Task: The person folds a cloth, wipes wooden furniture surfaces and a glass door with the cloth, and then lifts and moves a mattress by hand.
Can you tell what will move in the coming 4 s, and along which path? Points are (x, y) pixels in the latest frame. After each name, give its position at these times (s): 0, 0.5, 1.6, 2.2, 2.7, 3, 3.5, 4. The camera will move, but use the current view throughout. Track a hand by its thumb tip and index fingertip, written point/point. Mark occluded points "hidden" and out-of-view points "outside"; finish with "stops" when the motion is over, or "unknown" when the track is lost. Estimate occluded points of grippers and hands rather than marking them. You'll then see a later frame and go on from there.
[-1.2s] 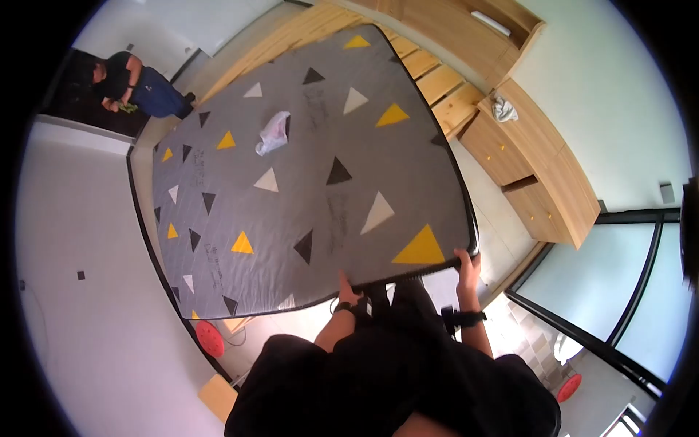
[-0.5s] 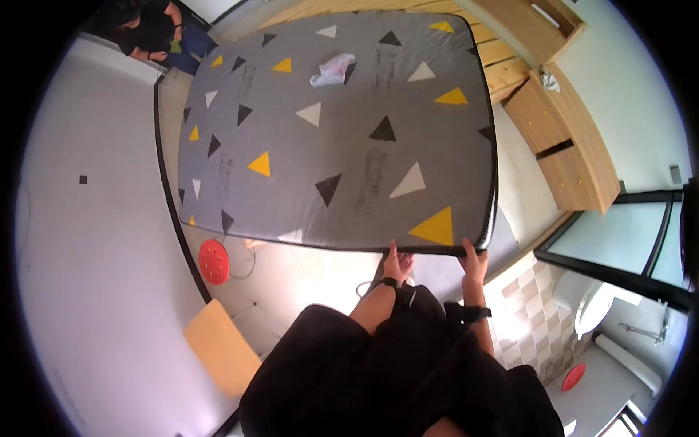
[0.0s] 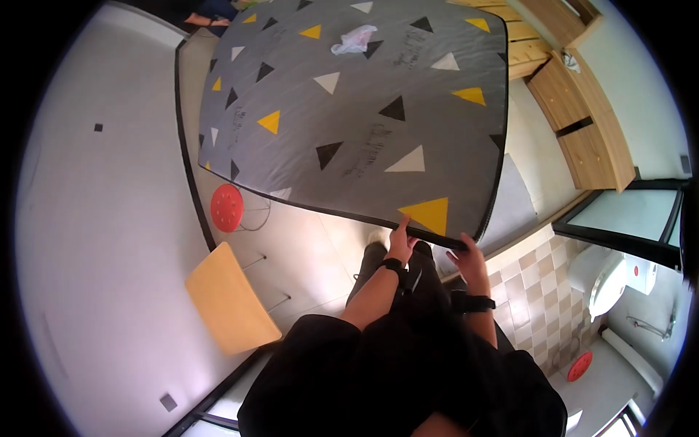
gray mattress with triangle pattern: (339, 92) (296, 132) (312, 104) (312, 104) (312, 104) (312, 104) (398, 25) (392, 35)
left hand: (405, 214)/(409, 218) (344, 246)/(350, 248) (334, 279)/(333, 270) (378, 227)/(381, 221) (432, 162)/(431, 161) (468, 95)/(465, 98) (490, 55)/(481, 46) (471, 51)/(475, 48)
right hand: (468, 234)/(462, 233) (416, 243)/(417, 242) (458, 267)/(458, 262) (485, 276)/(483, 278) (547, 174)/(542, 173) (548, 203)/(546, 204) (532, 85)/(529, 83) (477, 48)/(473, 47)

